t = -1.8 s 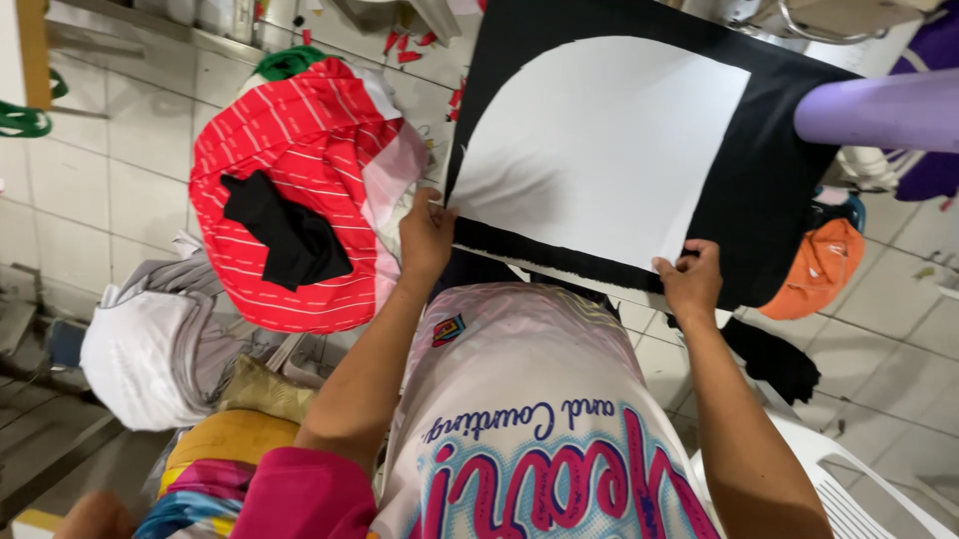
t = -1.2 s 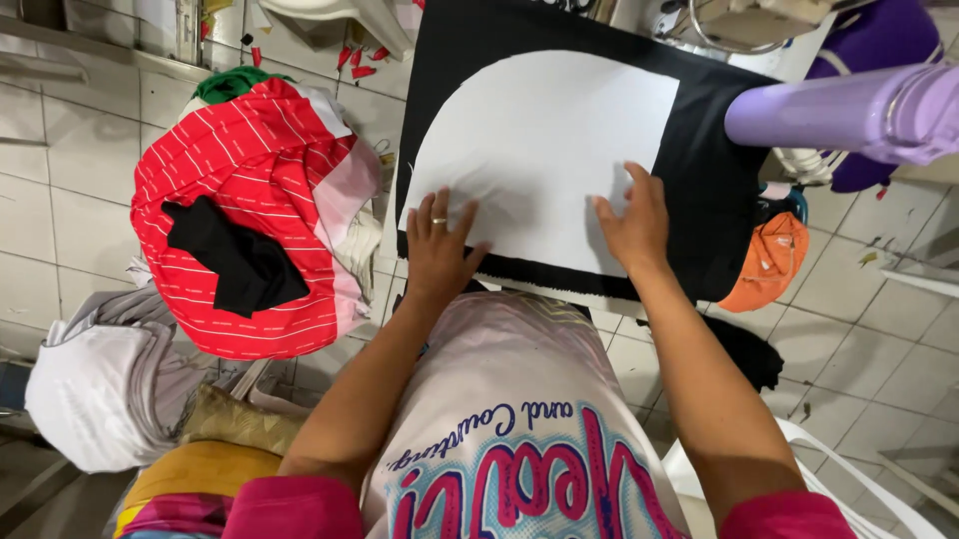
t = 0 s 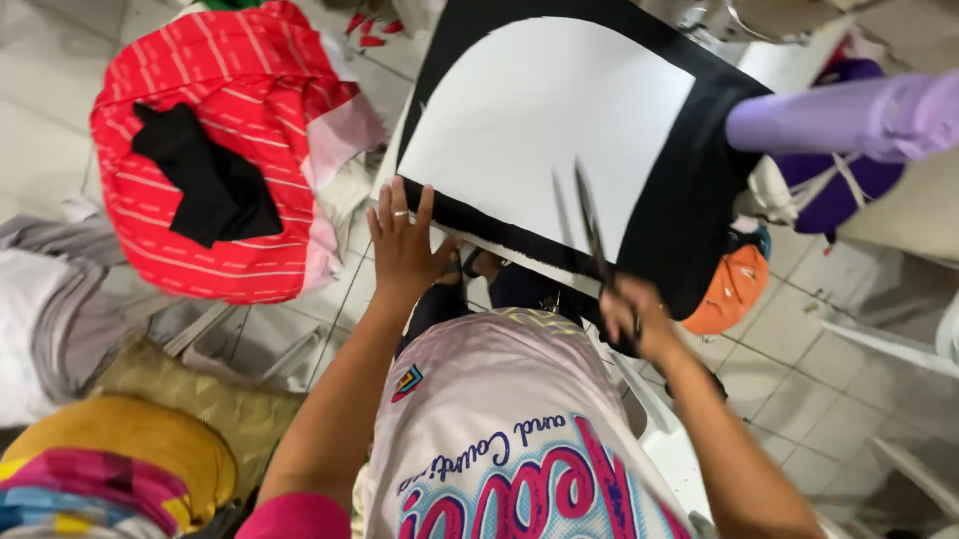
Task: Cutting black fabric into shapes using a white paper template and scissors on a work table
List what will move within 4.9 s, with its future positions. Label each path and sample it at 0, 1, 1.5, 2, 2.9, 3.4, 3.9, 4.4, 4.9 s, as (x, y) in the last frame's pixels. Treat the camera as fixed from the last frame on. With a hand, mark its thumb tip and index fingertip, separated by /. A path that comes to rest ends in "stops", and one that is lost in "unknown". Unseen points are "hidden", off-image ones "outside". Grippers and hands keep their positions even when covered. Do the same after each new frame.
black-handled scissors: (599, 262) (636, 333) (665, 290) (623, 275) (544, 260) (491, 227) (458, 215) (656, 357) (625, 296)
left hand: (456, 248)/(434, 191) (588, 320)/(605, 280) (597, 329)/(604, 280) (594, 325)/(600, 279) (598, 326)/(595, 281) (595, 328)/(593, 283) (591, 324)/(588, 283) (571, 324)/(560, 297) (590, 246)/(597, 202)
right hand: (599, 296)/(608, 314) (618, 360)/(619, 380) (683, 324)/(703, 315) (640, 314)/(659, 299) (551, 290)/(581, 282) (515, 261)/(545, 252) (479, 253)/(509, 239) (656, 381)/(662, 390) (596, 329)/(603, 343)

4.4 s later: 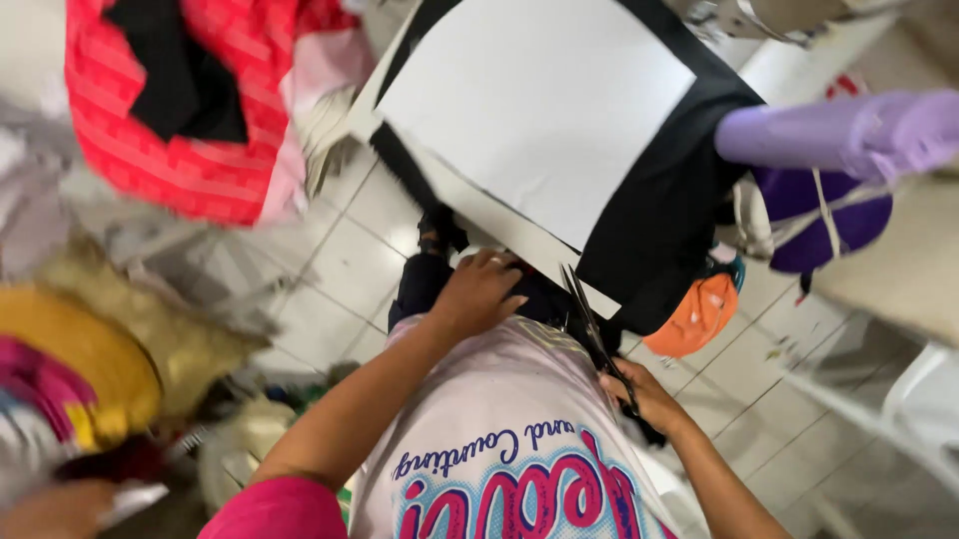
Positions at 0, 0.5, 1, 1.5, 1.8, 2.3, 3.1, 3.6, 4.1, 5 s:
white paper template: (539, 105) (539, 105) (539, 105) (539, 105) (539, 105) (539, 105) (491, 101) (499, 107) (497, 120) (500, 134)
black-handled scissors: (599, 347) (580, 284) (597, 258) (627, 198) (642, 175) (676, 136) (593, 310) (596, 281) (596, 266) (619, 217)
curved black fabric offcut: hidden hidden hidden hidden hidden hidden outside outside outside (685, 11)
left hand: (522, 299)/(517, 271) (556, 222)/(573, 178) (558, 222)/(576, 175) (554, 221)/(574, 174) (552, 219)/(573, 173) (548, 220)/(570, 174) (506, 192)/(522, 136) (509, 211)/(545, 137) (501, 227)/(545, 161) (510, 245)/(547, 184)
right hand: (596, 374)/(600, 386) (549, 314)/(554, 331) (564, 274)/(567, 298) (595, 216)/(584, 249) (613, 194)/(604, 227) (650, 144)/(635, 182) (589, 345)/(588, 366) (574, 313)/(589, 330) (570, 299)/(586, 316) (595, 256)/(618, 268)

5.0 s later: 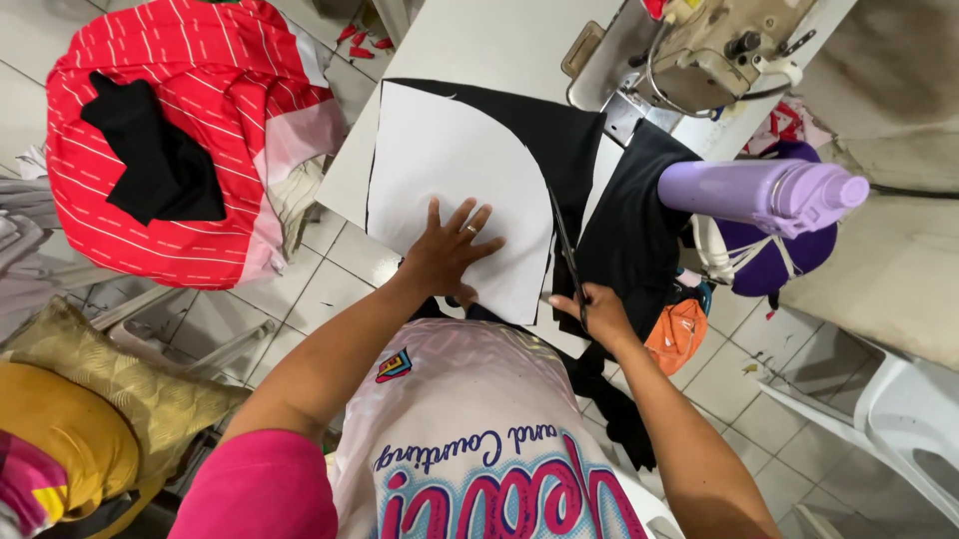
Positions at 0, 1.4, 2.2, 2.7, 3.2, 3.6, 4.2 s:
white paper template: (454, 195) (460, 197) (456, 193) (456, 193) (456, 193) (452, 218) (158, 131)
black-handled scissors: (571, 262) (574, 177) (541, 139) (508, 121) (518, 49) (544, 84) (494, 298)
curved black fabric offcut: (562, 142) (495, 113) (495, 113) (495, 113) (495, 113) (465, 86) hidden
left hand: (469, 296)/(500, 239) (477, 273)/(503, 206) (474, 268)/(502, 202) (473, 268)/(499, 203) (483, 226)/(500, 167) (427, 203)/(414, 191) (114, 145)/(106, 167)
right hand: (552, 299)/(574, 309) (570, 217)/(600, 210) (540, 178)/(568, 163) (512, 162)/(539, 145) (521, 107)/(546, 103) (555, 145)/(566, 122) (498, 355)/(505, 340)

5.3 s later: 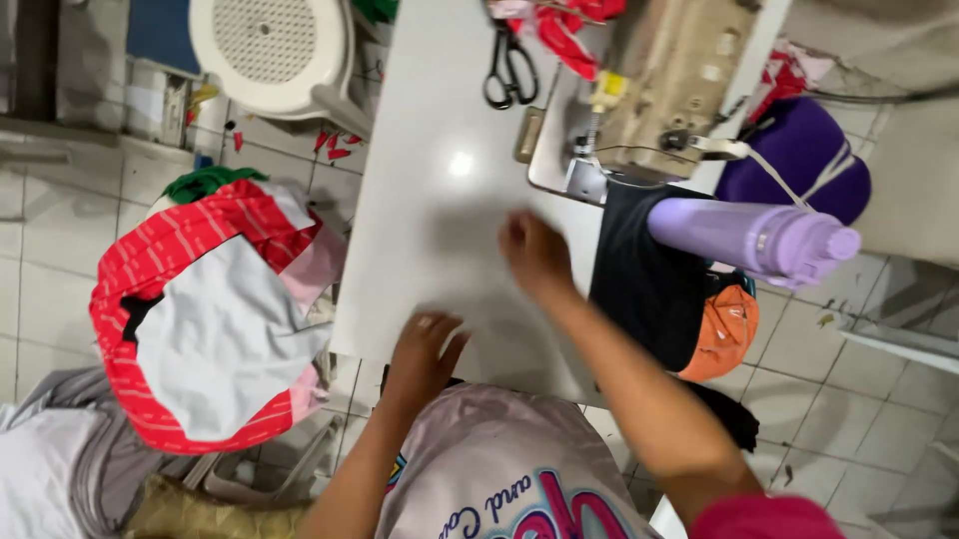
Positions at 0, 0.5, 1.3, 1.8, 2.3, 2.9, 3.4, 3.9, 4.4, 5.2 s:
large black fabric sheet: (647, 281) (637, 281) (554, 285) (504, 264) (504, 263) (543, 279) (577, 310) (582, 314) (616, 304) (772, 297)
purple water bottle: (752, 237) (754, 242) (575, 208) (479, 165) (458, 157) stops
left hand: (467, 334)/(461, 322) (622, 204)/(610, 193) (481, 159)/(472, 158) (406, 125)/(395, 116) (408, 201)/(394, 169) (440, 342)/(420, 300) (441, 349)/(419, 302) (436, 351)/(414, 300) (701, 284)/(699, 277) (784, 208)/(769, 216)
right hand: (508, 222)/(516, 234) (603, 375)/(614, 371) (433, 351)/(441, 352) (354, 325)/(362, 325) (567, 351)/(571, 345) (657, 361)/(649, 363) (679, 399)/(684, 408) (688, 394)/(681, 398) (623, 377)/(613, 376) (694, 359)/(693, 342)

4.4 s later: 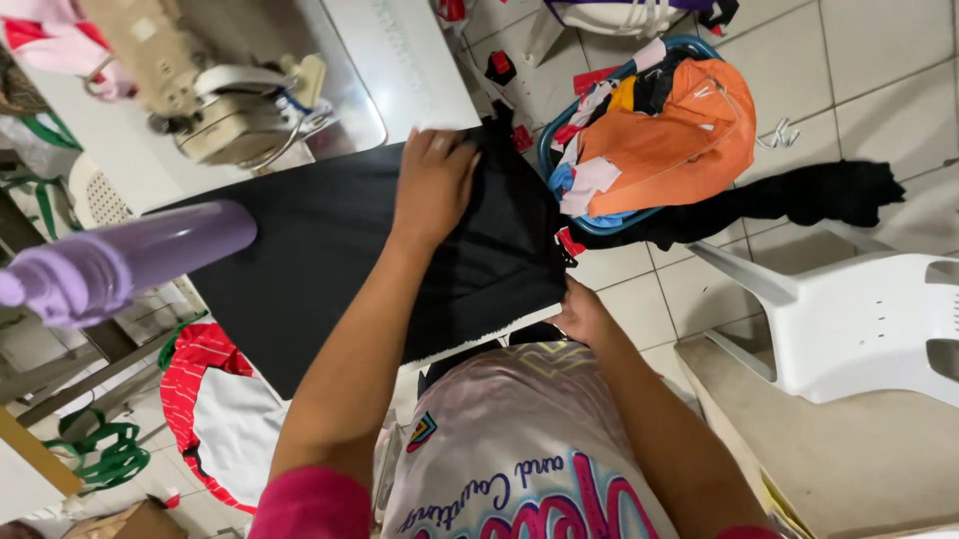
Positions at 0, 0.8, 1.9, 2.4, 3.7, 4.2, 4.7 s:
large black fabric sheet: (382, 255) (490, 137) (375, 178) (238, 310) (369, 251) (360, 266) (366, 272)
left hand: (475, 159)/(471, 153) (463, 17)/(454, 42) (392, 234)/(354, 202) (323, 338)/(269, 321) (370, 392)/(331, 377) (373, 398)/(330, 378) (376, 402)/(332, 380)
right hand: (555, 270)/(546, 275) (588, 212)/(579, 194) (566, 232)/(576, 224) (357, 335)/(363, 313) (568, 241)/(574, 248) (565, 214)/(576, 218) (566, 234)/(576, 236)

